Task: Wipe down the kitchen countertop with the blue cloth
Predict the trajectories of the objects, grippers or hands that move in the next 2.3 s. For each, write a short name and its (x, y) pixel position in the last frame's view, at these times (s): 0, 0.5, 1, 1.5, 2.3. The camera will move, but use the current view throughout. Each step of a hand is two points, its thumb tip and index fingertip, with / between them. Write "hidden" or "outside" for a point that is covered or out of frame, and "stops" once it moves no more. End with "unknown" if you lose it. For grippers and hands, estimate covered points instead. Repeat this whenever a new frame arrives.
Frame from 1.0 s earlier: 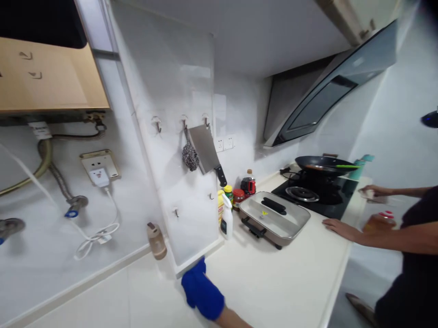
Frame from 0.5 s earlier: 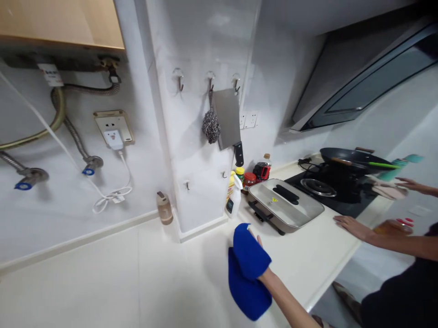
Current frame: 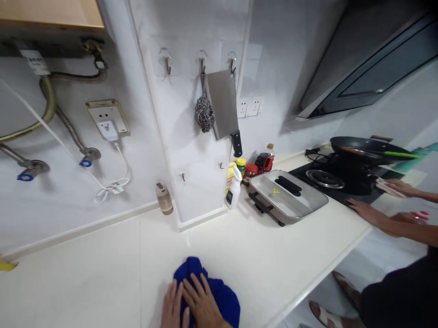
blue cloth: (207, 290) (249, 292) (238, 289) (227, 279) (165, 268)
left hand: (185, 310)/(186, 290) (239, 315)/(237, 286) (217, 295)/(224, 279) (213, 306)/(215, 284) (161, 303)/(155, 282)
right hand: (190, 314)/(181, 289) (261, 284)/(257, 263) (262, 271)/(259, 272) (237, 262)/(240, 246) (162, 258)/(162, 244)

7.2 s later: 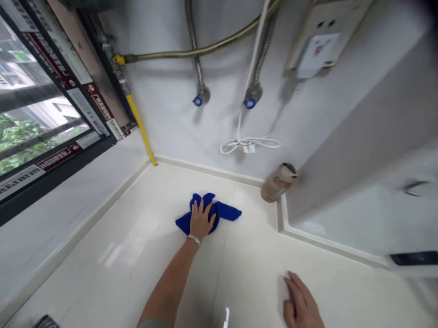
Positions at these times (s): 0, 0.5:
blue cloth: (205, 213) (250, 270)
left hand: (213, 215)/(211, 203) (260, 278)/(265, 260)

